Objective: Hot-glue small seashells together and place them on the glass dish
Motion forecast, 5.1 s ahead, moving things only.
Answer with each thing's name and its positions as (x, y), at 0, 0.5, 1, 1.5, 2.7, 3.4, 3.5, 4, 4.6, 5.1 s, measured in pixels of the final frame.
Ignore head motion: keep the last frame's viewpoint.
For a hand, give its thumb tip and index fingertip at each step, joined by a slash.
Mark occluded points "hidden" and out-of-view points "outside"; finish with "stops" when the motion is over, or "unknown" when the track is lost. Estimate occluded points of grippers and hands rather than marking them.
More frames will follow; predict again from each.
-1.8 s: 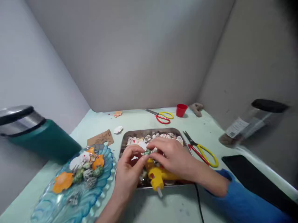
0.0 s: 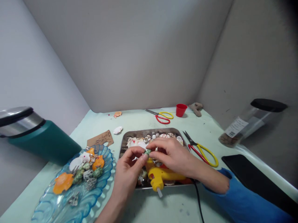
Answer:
yellow hot glue gun: (161, 175) (161, 175) (161, 175) (161, 175) (161, 175) (161, 175) (161, 175) (161, 175) (163, 176) (176, 147)
grey speckled shell: hidden hidden hidden (156, 150) (150, 152) (147, 151) (147, 150) (155, 151) stops
small flat shell piece: (145, 154) (141, 151) (136, 149) (141, 152) (147, 157) (142, 153) (142, 152) (140, 151) (139, 150) (145, 155)
left hand: (147, 156)/(144, 154) (141, 150)/(141, 153) (136, 148)/(141, 154) (142, 150)/(142, 153) (150, 158)/(147, 152) (144, 153)/(142, 147) (145, 154)/(143, 147) (142, 153)/(139, 147) (140, 152)/(136, 149) (145, 154)/(144, 156)
right hand: (152, 152)/(147, 153) (153, 147)/(151, 148) (157, 152)/(150, 152) (155, 143)/(153, 146) (153, 150)/(148, 153) (152, 150)/(146, 150) (152, 149)/(147, 150) (163, 167)/(162, 163) (177, 181)/(179, 179) (181, 156)/(188, 155)

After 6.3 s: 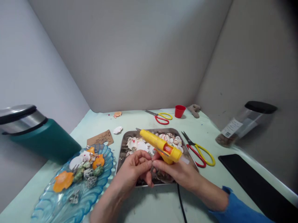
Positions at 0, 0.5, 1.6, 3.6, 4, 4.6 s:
yellow hot glue gun: (163, 149) (170, 138) (179, 148) (168, 159) stops
small flat shell piece: (152, 160) (155, 159) (144, 149) (142, 149) stops
left hand: (154, 161)/(151, 162) (158, 160)/(154, 159) (145, 151)/(142, 151) (143, 149)/(140, 151) stops
right hand: (154, 162)/(154, 163) (157, 153)/(159, 156) (170, 157)/(166, 155) (164, 168)/(167, 170) unknown

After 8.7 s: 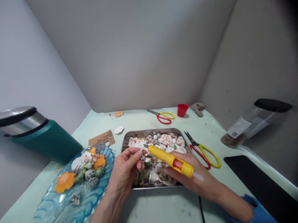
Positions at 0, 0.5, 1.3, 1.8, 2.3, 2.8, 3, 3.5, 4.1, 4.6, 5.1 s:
yellow hot glue gun: (171, 161) (170, 164) (170, 162) (169, 167) (170, 164) (169, 167) (169, 168) (169, 163) (168, 170) (164, 174) (164, 174)
right hand: (166, 170)/(171, 170) (165, 173)/(171, 173) (165, 170)/(170, 171) (166, 175)/(171, 176) (168, 171)/(168, 172) (166, 175)/(171, 176) (167, 175)/(171, 176) (168, 171)/(169, 172) (171, 180)/(176, 176) (161, 148)/(160, 149) (163, 150)/(161, 151)

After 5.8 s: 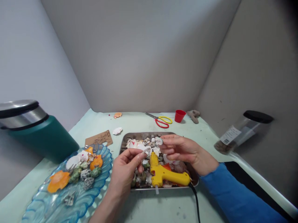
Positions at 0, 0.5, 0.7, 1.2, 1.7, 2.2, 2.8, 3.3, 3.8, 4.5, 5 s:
grey speckled shell: (159, 142) (150, 146) (150, 148) (148, 150) (148, 151) (147, 149) (147, 152) stops
right hand: (162, 143)/(166, 143) (154, 146)/(155, 146) (154, 148)/(154, 150) (155, 149)/(155, 152) (154, 150)/(153, 152) (155, 147)/(152, 144) (153, 149)/(155, 154) (154, 150)/(156, 155) (153, 151)/(153, 156) (152, 154)/(153, 157) (152, 152)/(155, 155)

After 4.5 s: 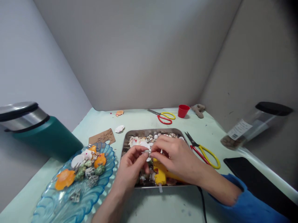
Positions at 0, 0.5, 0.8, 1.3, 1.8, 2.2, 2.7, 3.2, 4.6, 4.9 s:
right hand: (154, 152)/(156, 155) (155, 150)/(157, 153) (154, 151)/(155, 154) (159, 148)/(160, 153) (156, 149)/(156, 153) (155, 152)/(153, 156) (158, 149)/(158, 155) (157, 152)/(157, 158) (156, 152)/(158, 157) (156, 149)/(156, 154)

